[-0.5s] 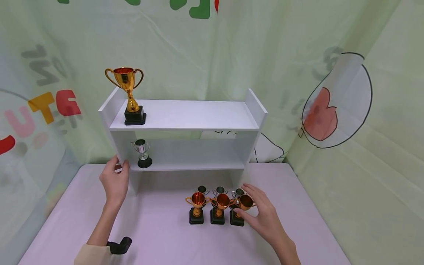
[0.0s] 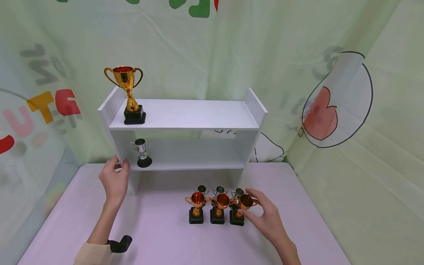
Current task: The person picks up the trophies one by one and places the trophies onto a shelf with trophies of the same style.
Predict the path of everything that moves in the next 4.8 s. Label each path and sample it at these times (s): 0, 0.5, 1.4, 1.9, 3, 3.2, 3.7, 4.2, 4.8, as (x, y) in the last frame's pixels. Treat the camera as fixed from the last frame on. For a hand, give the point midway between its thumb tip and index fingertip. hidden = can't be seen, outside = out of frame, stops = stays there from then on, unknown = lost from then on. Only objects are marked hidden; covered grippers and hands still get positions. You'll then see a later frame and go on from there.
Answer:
gold trophy with black square base: (241, 210) (241, 209) (243, 210) (249, 214) (243, 215) (239, 211) (230, 202) (221, 191) (213, 181)
right hand: (252, 201) (254, 200) (254, 201) (260, 204) (254, 205) (250, 203) (242, 193) (236, 182) (227, 171)

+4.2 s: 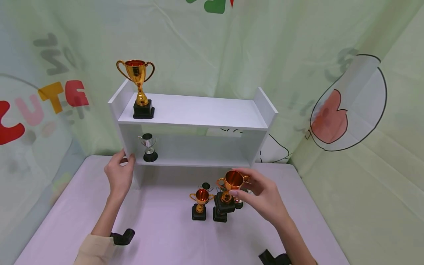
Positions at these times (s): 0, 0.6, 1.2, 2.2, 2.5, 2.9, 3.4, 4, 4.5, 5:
gold trophy with black square base: (229, 190) (222, 180) (216, 165) (205, 130) (201, 116) (196, 104) (188, 93) (184, 92) stops
right hand: (242, 181) (235, 170) (228, 156) (217, 116) (213, 101) (207, 86) (198, 74) (193, 73) stops

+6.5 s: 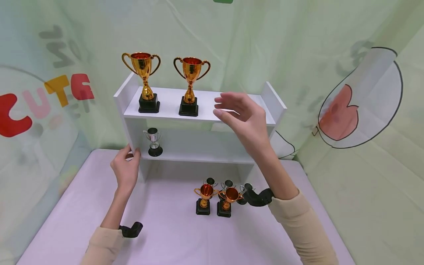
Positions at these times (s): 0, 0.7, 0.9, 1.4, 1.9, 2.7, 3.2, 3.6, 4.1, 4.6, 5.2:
right hand: (228, 105) (236, 141) (238, 149) (241, 170) (239, 186) (239, 191) (238, 193) (238, 195) (240, 195) (241, 196) (245, 196)

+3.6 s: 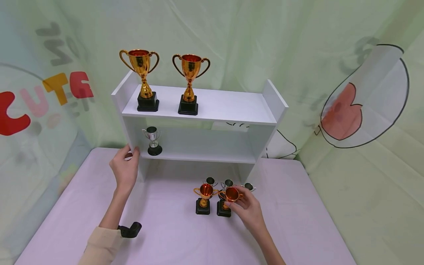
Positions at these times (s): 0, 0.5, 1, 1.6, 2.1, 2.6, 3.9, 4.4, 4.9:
gold trophy with black square base: (228, 202) (229, 202) (231, 203) (235, 203) (239, 200) (241, 190) (240, 162) (243, 139) (240, 112)
right hand: (239, 195) (240, 195) (241, 196) (245, 196) (250, 193) (254, 183) (252, 152) (257, 126) (254, 96)

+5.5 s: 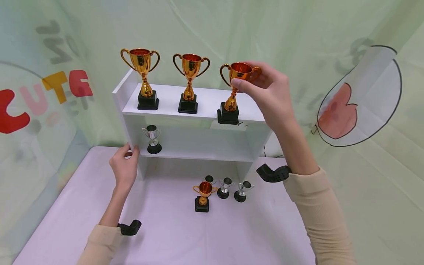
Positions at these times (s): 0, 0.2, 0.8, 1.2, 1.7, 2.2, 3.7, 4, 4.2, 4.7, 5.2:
right hand: (246, 75) (245, 72) (243, 70) (242, 82) (242, 88) (248, 92) (254, 125) (251, 136) (247, 148) (235, 168) (221, 185)

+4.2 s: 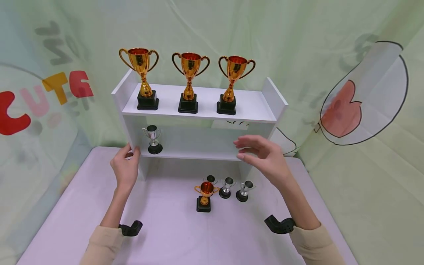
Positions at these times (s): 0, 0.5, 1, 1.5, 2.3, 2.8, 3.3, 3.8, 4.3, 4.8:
gold trophy with black square base: (205, 197) (205, 197) (205, 197) (205, 197) (205, 197) (204, 197) (205, 199) (213, 198) (217, 197) (224, 193)
right hand: (248, 148) (236, 168) (223, 185) (219, 188) (215, 188) (213, 190) (214, 193) (221, 192) (227, 190) (236, 186)

